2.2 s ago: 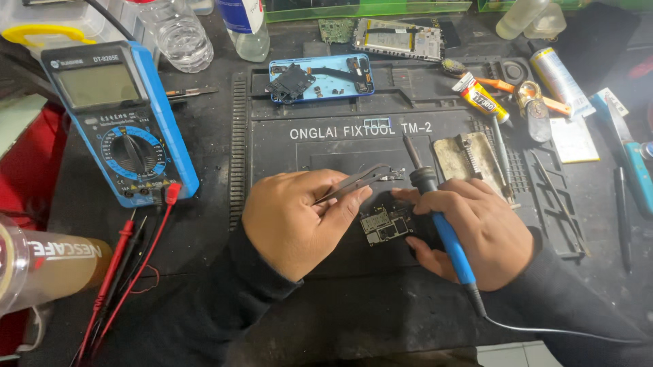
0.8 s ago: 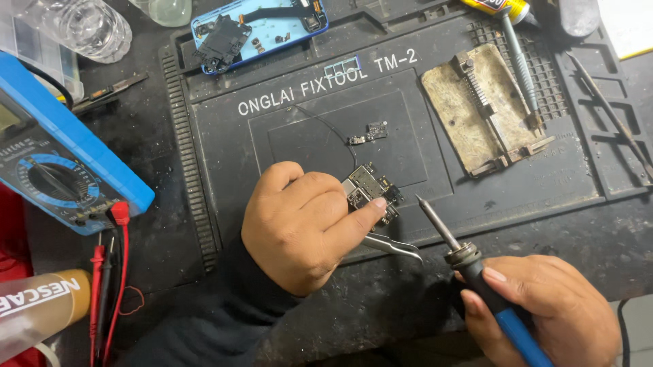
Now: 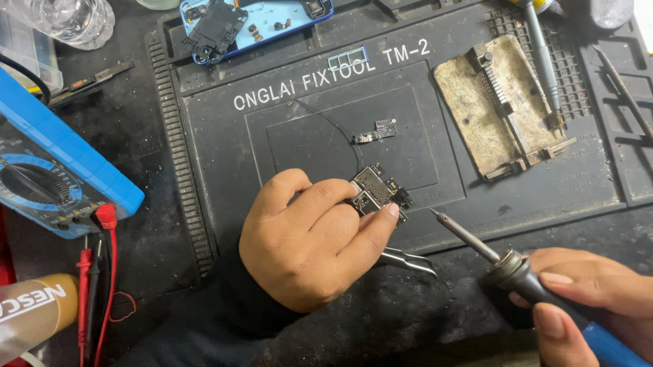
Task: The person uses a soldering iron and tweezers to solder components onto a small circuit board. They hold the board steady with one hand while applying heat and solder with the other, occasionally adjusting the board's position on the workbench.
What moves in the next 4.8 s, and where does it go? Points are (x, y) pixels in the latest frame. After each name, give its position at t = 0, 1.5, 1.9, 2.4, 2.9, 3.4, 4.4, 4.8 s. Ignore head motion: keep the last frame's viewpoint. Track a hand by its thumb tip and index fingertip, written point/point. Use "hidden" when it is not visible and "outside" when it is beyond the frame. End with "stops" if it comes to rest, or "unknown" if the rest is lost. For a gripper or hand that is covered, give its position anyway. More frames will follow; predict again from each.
blue-handled soldering iron: (551, 303) (519, 277) stops
curved metal tweezers: (392, 257) (394, 250) (394, 249) (396, 245) stops
left hand: (383, 206)/(389, 212) (381, 198)/(392, 208) (371, 195)/(391, 207) (373, 192)/(390, 204) (368, 191)/(389, 205) (374, 190)/(391, 203) (376, 186)/(391, 200) (379, 185)/(391, 200)
right hand: (552, 306)/(555, 275) (495, 278)/(522, 259) (493, 277)/(523, 257) (492, 278)/(524, 257) (494, 277)/(521, 256) (493, 279)/(524, 257) (498, 282)/(526, 257) (496, 283)/(521, 256)

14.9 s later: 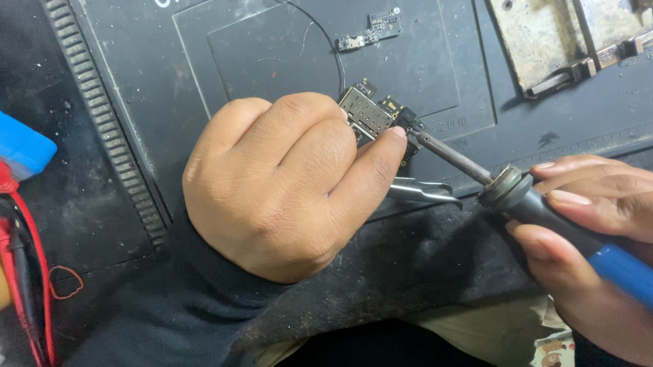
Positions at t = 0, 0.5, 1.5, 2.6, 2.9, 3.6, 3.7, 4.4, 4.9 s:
blue-handled soldering iron: (561, 233) (559, 232) (563, 235) (559, 240) (561, 239) (552, 236) (548, 235) stops
left hand: (370, 121)/(392, 136) (370, 117)/(393, 132) (359, 118)/(394, 131) (369, 111)/(391, 134) (370, 113)/(392, 133) (370, 111)/(397, 132) (367, 108)/(395, 129) (368, 114)/(393, 132) (368, 114)/(394, 132)
right hand: (530, 228)/(569, 201) (528, 234)/(566, 202) (529, 235)/(570, 205) (527, 241)/(573, 210) (533, 242)/(575, 209) (530, 237)/(565, 202) (522, 238)/(561, 203) (513, 238)/(556, 202) (517, 240)/(556, 203)

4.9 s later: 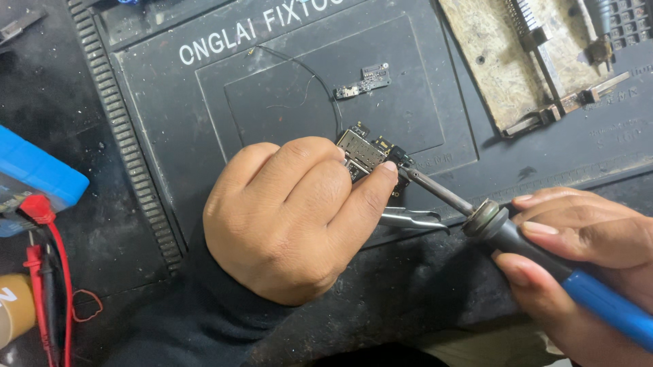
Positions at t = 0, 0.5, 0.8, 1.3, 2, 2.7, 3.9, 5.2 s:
blue-handled soldering iron: (536, 258) (537, 260) (536, 259) (542, 257) (612, 232) (623, 230) (629, 231) outside
curved metal tweezers: (394, 216) (394, 217) (394, 216) (395, 217) (394, 217) (394, 216) (356, 220) (343, 135)
phone circuit board with metal shields and black wire: (369, 157) (370, 158) (369, 157) (369, 158) (369, 157) (370, 155) (365, 169) (366, 195)
left hand: (364, 155)/(387, 170) (359, 156)/(389, 170) (361, 155)/(387, 171) (367, 156)/(386, 172) (362, 154)/(384, 169) (370, 156)/(385, 170) (361, 176)/(355, 180) (340, 224)/(334, 155)
right hand: (511, 266)/(543, 230) (512, 260)/(548, 235) (508, 261)/(547, 234) (519, 264)/(553, 232) (609, 252)/(619, 202) (618, 261)/(626, 208) (624, 239)/(629, 195) (602, 219)/(615, 189)

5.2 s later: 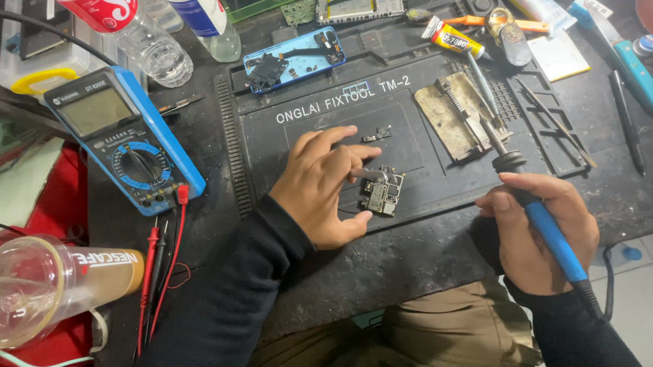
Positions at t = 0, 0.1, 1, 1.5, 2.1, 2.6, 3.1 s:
blue-handled soldering iron: (531, 202) (530, 202) (537, 202) (542, 206) (545, 208) (539, 212) (539, 212)
curved metal tweezers: (361, 173) (369, 177) (319, 155) (303, 147) stops
phone circuit board with metal shields and black wire: (381, 192) (381, 190) (387, 180) (394, 184) (399, 185) (394, 179) (398, 180)
left hand: (364, 215)/(364, 165) (374, 210)/(374, 165) (321, 160)/(317, 142) (387, 207)/(398, 151) (395, 174)/(395, 175) (392, 179)/(390, 157) (397, 202)/(389, 174)
right hand: (502, 192)/(507, 180) (503, 193)/(507, 181) (516, 192)/(520, 182) (519, 196)/(524, 185) (525, 198)/(524, 185) (518, 207)/(517, 195) (528, 253)/(511, 246)

